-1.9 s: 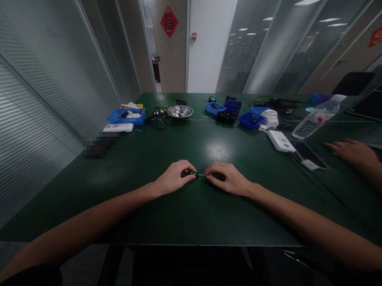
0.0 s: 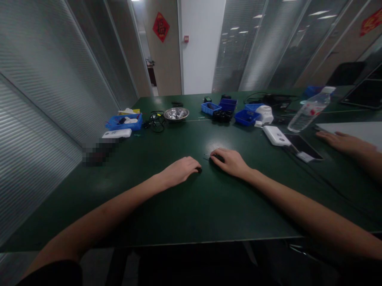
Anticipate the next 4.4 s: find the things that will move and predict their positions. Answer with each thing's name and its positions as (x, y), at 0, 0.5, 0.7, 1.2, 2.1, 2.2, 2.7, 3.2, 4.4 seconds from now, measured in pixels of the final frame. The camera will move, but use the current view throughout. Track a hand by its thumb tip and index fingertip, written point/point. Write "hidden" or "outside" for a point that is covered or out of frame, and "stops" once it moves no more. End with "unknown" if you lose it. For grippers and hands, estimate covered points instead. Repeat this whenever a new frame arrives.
small black plastic device: (196, 169) (130, 149) (122, 149) (122, 148) (119, 148) stops
left hand: (197, 171)/(202, 169) (133, 151)/(134, 148) (126, 151)/(127, 147) (126, 151)/(126, 147) (123, 151)/(123, 147) (123, 151)/(123, 147) (121, 150)/(122, 146) stops

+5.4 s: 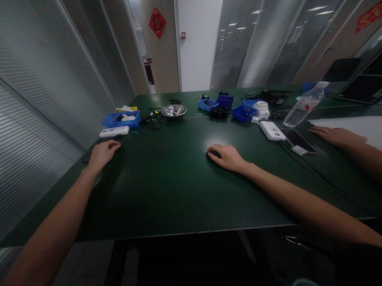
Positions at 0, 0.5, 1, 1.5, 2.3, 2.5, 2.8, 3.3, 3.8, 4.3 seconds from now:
small black-handled screwdriver: (214, 153) (213, 153) (212, 153) (213, 157) (212, 161) (210, 161) (208, 160) (218, 147) (222, 143) (221, 143)
small black plastic device: (115, 146) (113, 147) (159, 150) (192, 160) (192, 161) (192, 161) (193, 161) (194, 162) (203, 149) (116, 150)
left hand: (120, 146)/(120, 145) (121, 147)/(120, 147) (167, 154)/(166, 152) (198, 165)/(198, 154) (196, 162)/(198, 160) (198, 163)/(198, 162) (198, 165)/(200, 160) (198, 163)/(201, 161) (204, 151)/(206, 150) (124, 151)/(124, 148)
right hand: (210, 155)/(207, 152) (210, 155)/(207, 152) (209, 155)/(207, 153) (209, 161)/(207, 157) (209, 163)/(206, 161) (207, 165)/(202, 162) (204, 163)/(200, 161) (211, 147)/(210, 146) (216, 143)/(214, 141) (215, 142)/(213, 142)

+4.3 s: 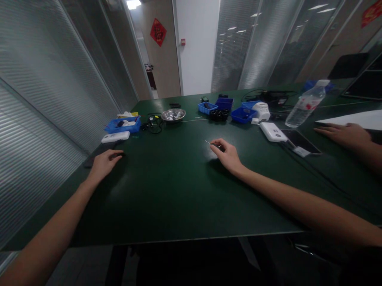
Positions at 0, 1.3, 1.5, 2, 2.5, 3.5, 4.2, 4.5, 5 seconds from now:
small black-handled screwdriver: (218, 146) (217, 147) (216, 147) (211, 155) (213, 157) (212, 156) (215, 153) stops
small black plastic device: (116, 155) (113, 155) (114, 154) (195, 157) (194, 158) (197, 160) (201, 156) (177, 153) (114, 154)
left hand: (124, 156)/(125, 153) (116, 156)/(118, 152) (121, 155)/(120, 152) (197, 160)/(199, 149) (197, 161)/(201, 150) (198, 163)/(202, 149) (206, 159)/(207, 157) (180, 157)/(183, 153) (119, 155)/(121, 153)
right hand: (212, 146)/(211, 145) (211, 148)/(209, 147) (210, 148)/(209, 147) (207, 157)/(204, 155) (210, 160)/(208, 158) (208, 158)/(205, 156) (212, 154)/(210, 151) stops

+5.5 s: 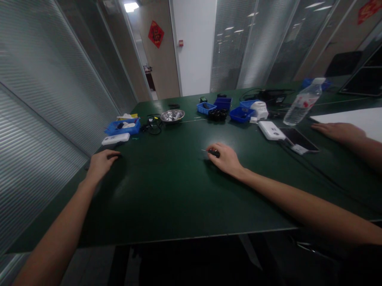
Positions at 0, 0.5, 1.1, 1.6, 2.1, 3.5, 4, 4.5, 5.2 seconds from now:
small black plastic device: (113, 156) (113, 156) (113, 156) (112, 156) (112, 156) (114, 158) (115, 156) (117, 155) (130, 155)
left hand: (117, 157)/(120, 154) (116, 157)/(117, 152) (116, 158)/(117, 152) (118, 156)/(117, 155) (118, 156)/(117, 155) (122, 158)/(121, 156) (120, 157)/(120, 154) (121, 157)/(122, 153) (137, 156)/(136, 154)

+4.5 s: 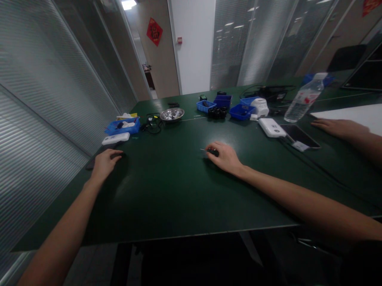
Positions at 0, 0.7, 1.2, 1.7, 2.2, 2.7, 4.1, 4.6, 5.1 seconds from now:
small black-handled screwdriver: (212, 151) (211, 152) (211, 155) (211, 157) (209, 157) (209, 159) (212, 151) stops
small black plastic device: (118, 155) (130, 154) (191, 154) (191, 155) (191, 156) (191, 156) (194, 158) (158, 151) (111, 154)
left hand: (121, 156)/(123, 153) (138, 155)/(137, 154) (197, 157)/(198, 148) (195, 158)/(198, 151) (194, 157)/(198, 156) (193, 157)/(197, 155) (199, 160)/(200, 158) (160, 155)/(162, 149) (113, 156)/(115, 154)

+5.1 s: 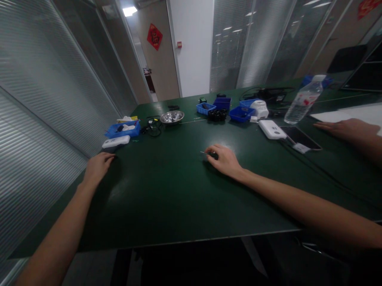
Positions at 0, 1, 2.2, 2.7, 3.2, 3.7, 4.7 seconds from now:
small black-handled screwdriver: (212, 155) (211, 156) (209, 162) (208, 162) (213, 154) stops
small black plastic device: (110, 157) (151, 156) (192, 161) (193, 162) (191, 162) (193, 151) (123, 153)
left hand: (113, 159)/(115, 157) (153, 158)/(157, 155) (193, 161)/(198, 160) (195, 164)/(199, 157) (195, 163)/(196, 161) (191, 153)/(196, 151) (126, 153)/(128, 151)
right hand: (208, 156)/(206, 154) (207, 157)/(206, 155) (207, 164)/(203, 161) (205, 163)/(201, 160) (210, 156)/(207, 155) stops

